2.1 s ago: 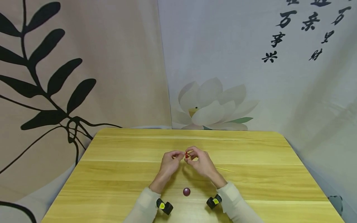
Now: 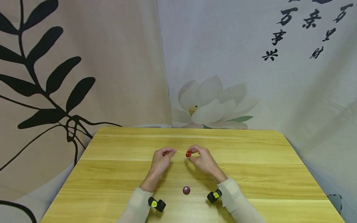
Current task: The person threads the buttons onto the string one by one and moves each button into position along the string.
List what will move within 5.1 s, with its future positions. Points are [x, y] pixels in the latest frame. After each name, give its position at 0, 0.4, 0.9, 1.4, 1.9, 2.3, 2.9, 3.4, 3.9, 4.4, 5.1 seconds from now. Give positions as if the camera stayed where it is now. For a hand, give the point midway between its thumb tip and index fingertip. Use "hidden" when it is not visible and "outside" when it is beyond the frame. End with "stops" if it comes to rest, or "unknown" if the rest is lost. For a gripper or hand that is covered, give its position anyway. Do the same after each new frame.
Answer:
red button: [189, 154] [190, 155] [192, 156] [193, 159] [194, 160] [195, 160] [194, 161] hidden hidden hidden [194, 162]
left hand: [172, 150] [171, 151] [171, 152] [171, 151] [170, 151] [170, 151] [171, 152] [175, 153] [177, 153] [178, 155] [182, 166]
right hand: [184, 155] [186, 155] [188, 158] [189, 160] [190, 160] [191, 161] [190, 160] [181, 154] [178, 155] [181, 156] [185, 155]

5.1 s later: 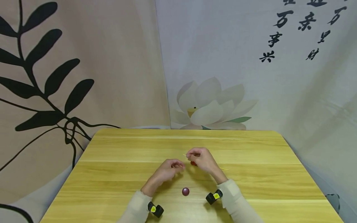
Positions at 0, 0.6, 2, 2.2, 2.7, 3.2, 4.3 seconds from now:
dark purple button: [186, 191] [186, 191] [186, 191] [186, 189] [185, 182] [184, 176] [179, 158]
left hand: [181, 167] [185, 186] [184, 190] [184, 188] [181, 180] [180, 173] [174, 157]

